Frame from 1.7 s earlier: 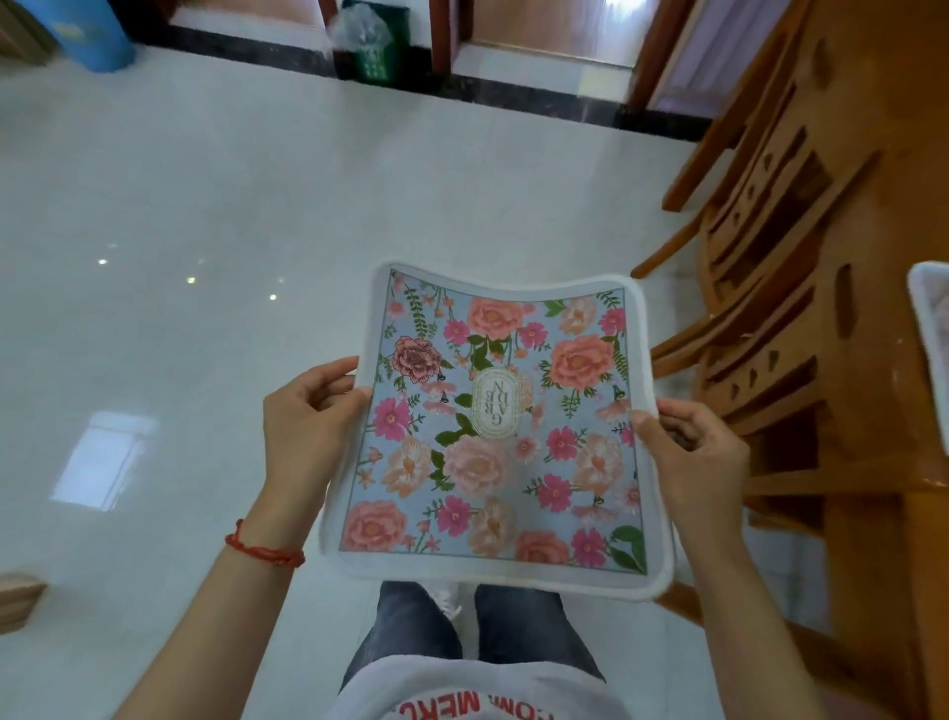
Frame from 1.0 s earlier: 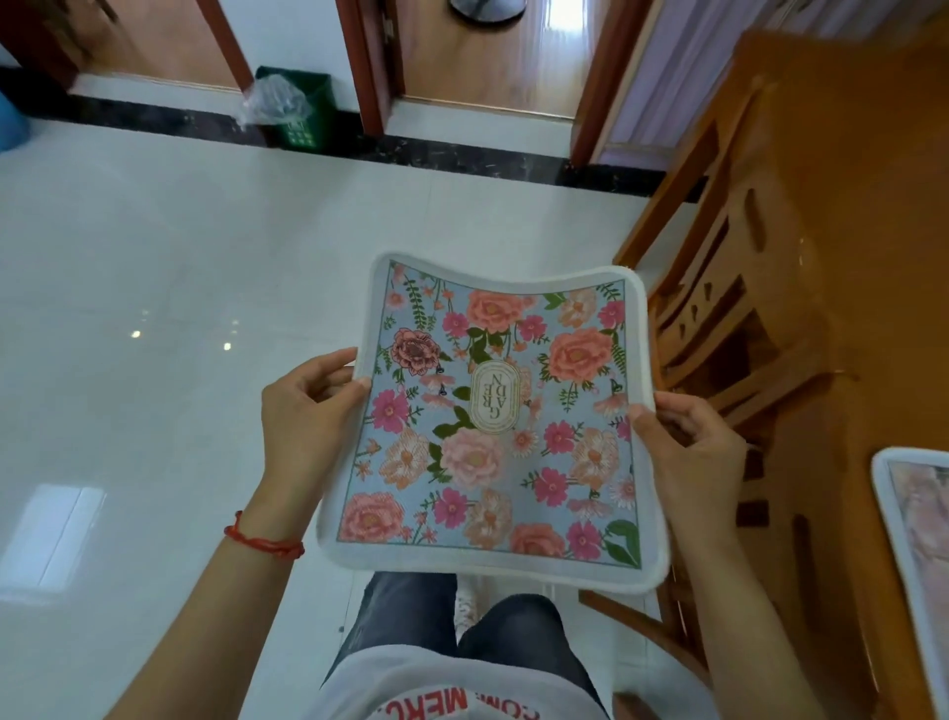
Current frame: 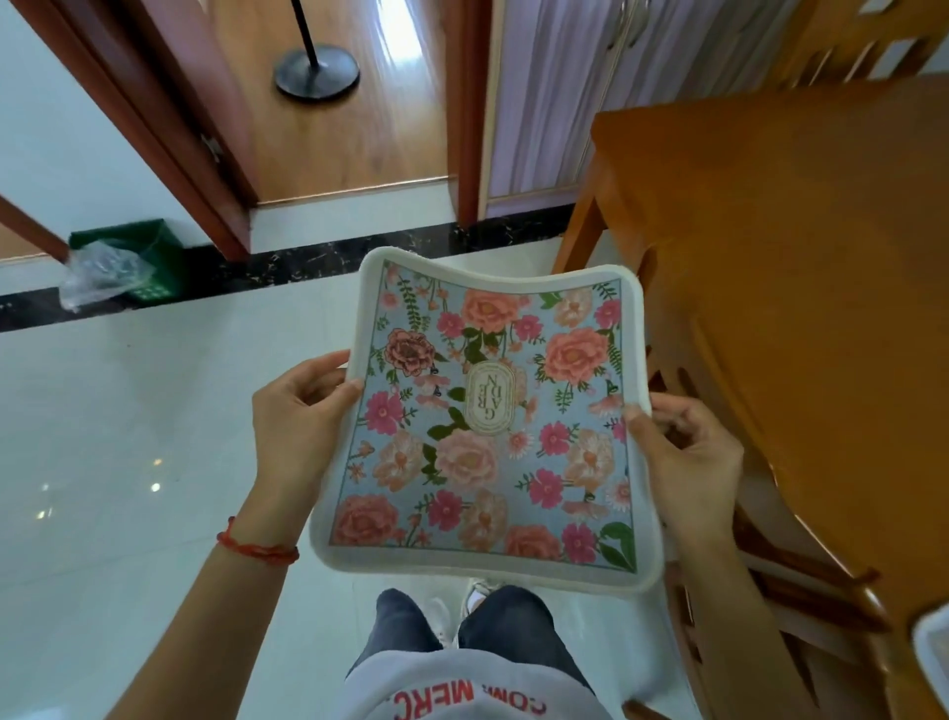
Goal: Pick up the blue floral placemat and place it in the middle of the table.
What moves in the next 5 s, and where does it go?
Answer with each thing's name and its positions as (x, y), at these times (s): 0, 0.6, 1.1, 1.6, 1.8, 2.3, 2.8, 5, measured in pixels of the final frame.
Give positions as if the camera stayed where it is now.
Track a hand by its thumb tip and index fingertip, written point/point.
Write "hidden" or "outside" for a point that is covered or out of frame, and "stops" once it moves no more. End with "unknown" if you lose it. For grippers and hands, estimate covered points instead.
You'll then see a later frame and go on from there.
light blue placemat with pink roses: (491, 410) (633, 313) (729, 280) (831, 313) (875, 325) (908, 335) (899, 333) (843, 359)
left hand: (363, 373)/(357, 351) (524, 249)/(530, 223) (651, 191)/(663, 176) (774, 209)/(794, 191) (813, 221)/(829, 205) (855, 240)/(874, 224) (851, 256)/(866, 243) unknown
right hand: (625, 404)/(635, 401) (772, 345)/(784, 342) (866, 361)/(874, 362) outside outside outside outside outside

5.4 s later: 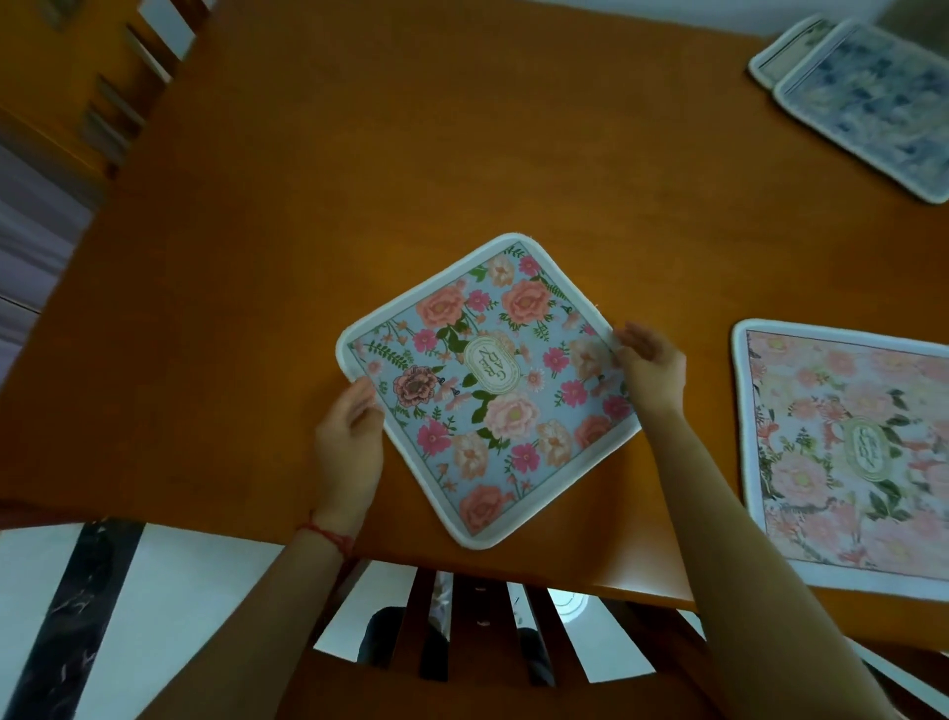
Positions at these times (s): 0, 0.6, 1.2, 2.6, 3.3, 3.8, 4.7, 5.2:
left hand: (377, 405)/(368, 377) (397, 312)/(397, 283) (383, 334)/(383, 307) (378, 396)/(372, 367) (429, 294)/(432, 266) (413, 294)/(420, 268) (378, 383)/(373, 353) (378, 369)/(375, 342)
right hand: (621, 344)/(627, 322) (628, 435)/(646, 414) (628, 406)/(648, 385) (615, 339)/(623, 316) (653, 436)/(667, 420) (649, 436)/(669, 420) (637, 340)/(651, 320) (616, 391)/(618, 371)

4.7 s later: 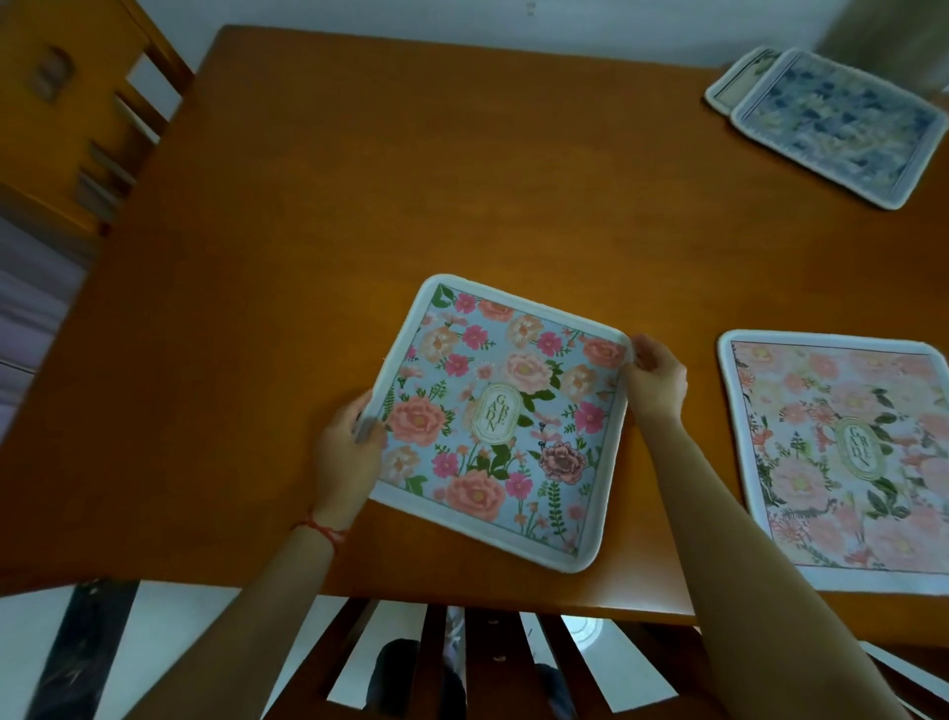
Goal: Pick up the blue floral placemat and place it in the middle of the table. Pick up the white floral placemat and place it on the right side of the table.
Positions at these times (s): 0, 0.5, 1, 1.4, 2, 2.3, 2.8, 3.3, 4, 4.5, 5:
light blue placemat with pink roses: (495, 416) (497, 417) (496, 417) (504, 419) (508, 427) (513, 427) stops
left hand: (378, 419)/(371, 390) (377, 406)/(372, 379) (376, 437)/(367, 407) (384, 438)/(378, 407) (387, 450)/(380, 418) (393, 450)/(384, 416) (396, 451)/(390, 417) (403, 449)/(395, 418) (458, 513)/(446, 457) outside/(469, 616) outside
right hand: (626, 358)/(638, 337) (611, 409)/(612, 390) (607, 393)/(604, 368) (616, 401)/(610, 375) (618, 412)/(617, 381) (624, 412)/(621, 383) (628, 414)/(624, 385) (627, 417)/(638, 388) (604, 506)/(622, 465) (672, 698)/(691, 622) outside

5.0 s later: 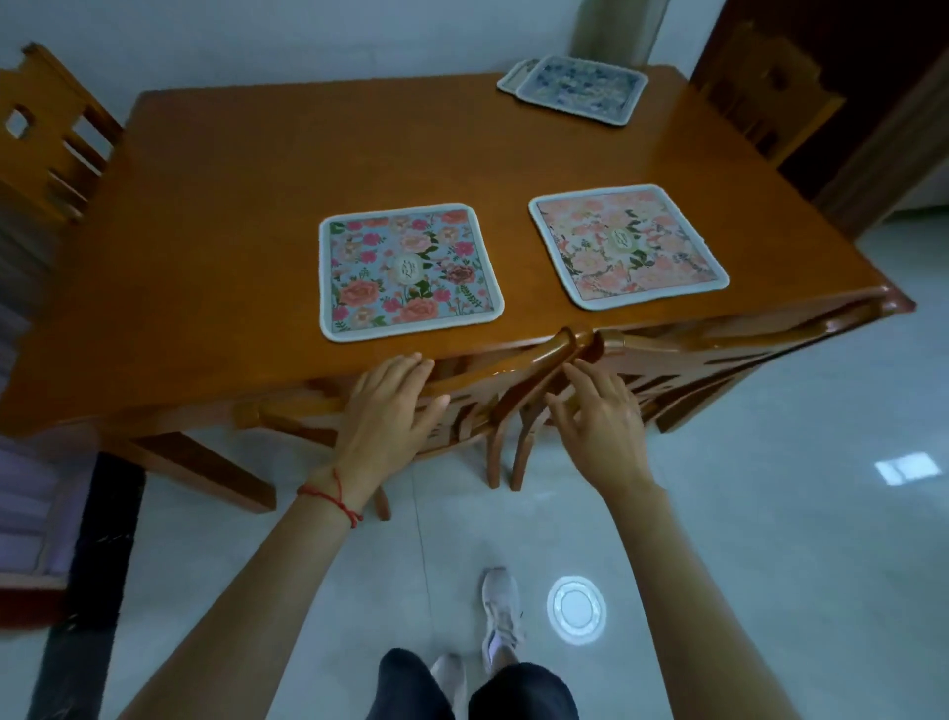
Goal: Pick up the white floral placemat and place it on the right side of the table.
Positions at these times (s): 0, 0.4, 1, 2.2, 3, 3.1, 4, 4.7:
left hand: (447, 392)/(427, 362) (554, 499)/(533, 463) (912, 670)/(865, 612) outside outside outside outside outside/(903, 127)
right hand: (550, 397)/(566, 370) (670, 529)/(683, 511) outside outside outside outside outside outside

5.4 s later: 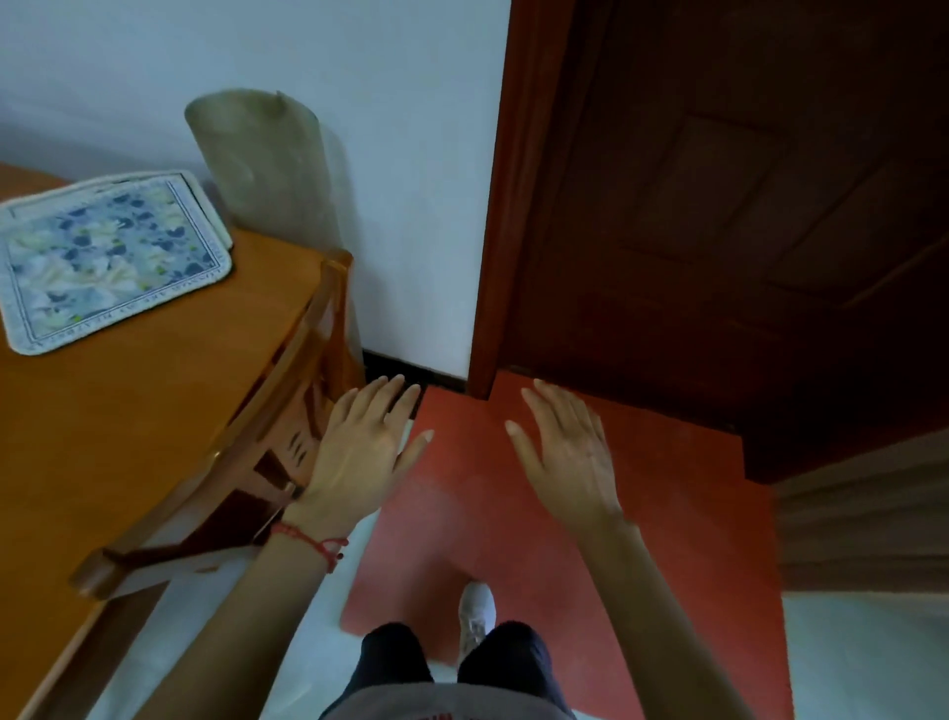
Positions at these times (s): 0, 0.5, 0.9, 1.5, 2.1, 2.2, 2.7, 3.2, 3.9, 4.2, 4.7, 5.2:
blue placemat with white lilies and lettered border: (107, 258) (107, 258) (107, 258) (107, 258) (107, 258) (107, 258) (107, 258) (112, 252) (113, 268) (109, 278) (106, 278) (92, 279)
left hand: (429, 411)/(404, 404) (388, 325)/(362, 311) (310, 256)/(285, 255) (174, 216)/(160, 251) (116, 240)/(92, 266) (101, 243)/(75, 265) (22, 286)/outside (5, 279)/(13, 290) (5, 301)/outside (16, 330)/outside (11, 327)/outside outside
right hand: (515, 413)/(530, 396) (475, 299)/(483, 284) (382, 225)/(392, 219) (244, 186)/(250, 182) (187, 198)/(183, 190) (183, 204)/(179, 194) (177, 218)/(178, 209) (190, 212)/(188, 211) (192, 224)/(186, 223) (176, 223)/(170, 219) (160, 218)/(163, 218) (149, 212)/(146, 206)

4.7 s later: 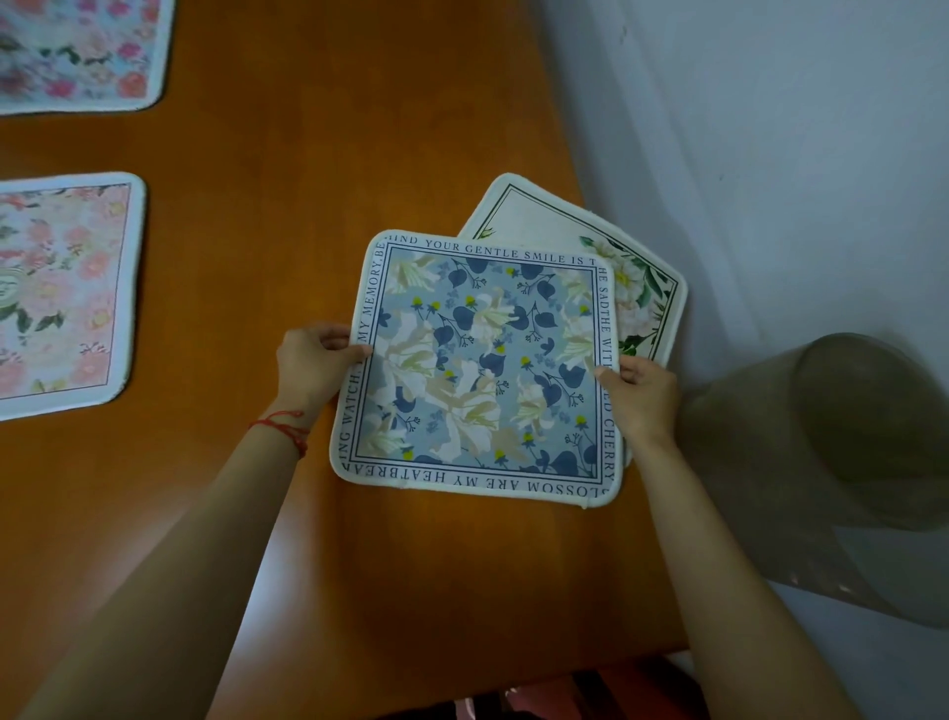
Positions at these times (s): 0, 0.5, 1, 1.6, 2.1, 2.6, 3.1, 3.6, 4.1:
blue placemat with white lilies and lettered border: (482, 364) (461, 395) (462, 483) outside outside outside outside hidden hidden
left hand: (368, 344)/(355, 334) (333, 367)/(324, 357) (276, 479)/(263, 464) outside outside outside unknown
right hand: (596, 365)/(599, 356) (593, 385)/(599, 379) (637, 453)/(646, 434) (668, 678)/(695, 682) outside outside outside unknown

